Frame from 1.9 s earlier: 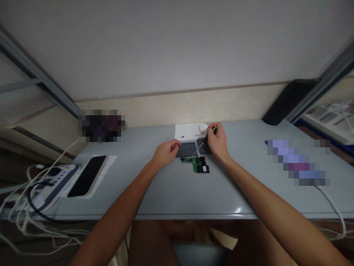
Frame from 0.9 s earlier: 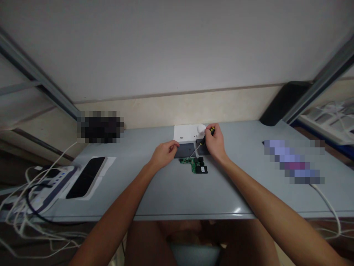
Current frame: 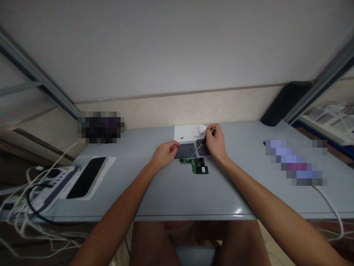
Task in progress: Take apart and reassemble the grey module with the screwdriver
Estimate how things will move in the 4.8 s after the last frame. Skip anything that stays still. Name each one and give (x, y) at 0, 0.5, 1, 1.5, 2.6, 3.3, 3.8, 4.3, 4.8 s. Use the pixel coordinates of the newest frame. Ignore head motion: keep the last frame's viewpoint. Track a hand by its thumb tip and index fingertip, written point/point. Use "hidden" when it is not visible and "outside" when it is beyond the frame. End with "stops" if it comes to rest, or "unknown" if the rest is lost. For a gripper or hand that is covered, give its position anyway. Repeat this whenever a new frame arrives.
black and yellow screwdriver: (205, 140) (204, 141) (205, 140) (205, 140) (228, 126) (212, 156) (201, 147) (203, 149) (215, 133)
green circuit board: (196, 166) (196, 166) (196, 166) (196, 166) (196, 166) (197, 156) (188, 149) (190, 150) (190, 151)
left hand: (176, 148)/(179, 148) (176, 147)/(180, 149) (176, 147)/(180, 148) (176, 147)/(180, 148) (173, 144)/(176, 144) (170, 146)/(175, 146) (173, 147)/(176, 145) (173, 149)/(176, 148) (194, 154)/(195, 145)
right hand: (207, 130)/(207, 130) (207, 130)/(207, 129) (207, 131)/(207, 130) (208, 130)/(208, 129) (213, 128)/(213, 123) (204, 165)/(196, 156) (194, 154)/(189, 147) (196, 156)/(191, 149) (207, 137)/(204, 125)

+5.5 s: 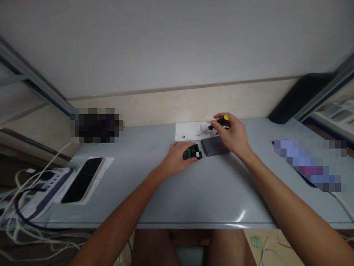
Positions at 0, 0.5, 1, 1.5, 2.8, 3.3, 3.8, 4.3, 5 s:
black and yellow screwdriver: (215, 126) (216, 125) (220, 123) (222, 125) (209, 132) (203, 131) (202, 133) (206, 130) (206, 130)
left hand: (196, 159)/(198, 146) (197, 160)/(196, 145) (197, 159)/(196, 145) (192, 149)/(192, 140) (190, 149)/(190, 150) (189, 149)/(189, 151) (192, 150)/(191, 152) (197, 159)/(195, 142) (195, 158)/(196, 144)
right hand: (212, 121)/(214, 118) (214, 120)/(217, 119) (219, 116)/(221, 118) (223, 111)/(225, 116) (205, 125)/(209, 120) (204, 128)/(204, 113) (202, 129)/(203, 115) (205, 127)/(207, 112) (205, 127)/(207, 113)

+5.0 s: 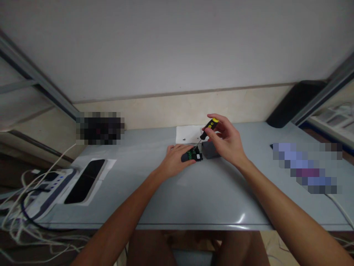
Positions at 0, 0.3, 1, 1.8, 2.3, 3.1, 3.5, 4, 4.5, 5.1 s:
black and yellow screwdriver: (206, 133) (204, 134) (202, 137) (200, 138) (202, 139) (200, 136) (204, 138) stops
left hand: (195, 161)/(196, 147) (195, 161)/(196, 147) (196, 160)/(196, 148) (196, 160)/(194, 155) stops
right hand: (205, 130)/(206, 117) (204, 132)/(204, 119) (201, 135)/(200, 122) (199, 137)/(197, 126) (199, 130)/(196, 128) (203, 122)/(196, 126) (203, 123)/(204, 129) (205, 121)/(206, 129) (204, 123)/(210, 129) (206, 123)/(210, 129)

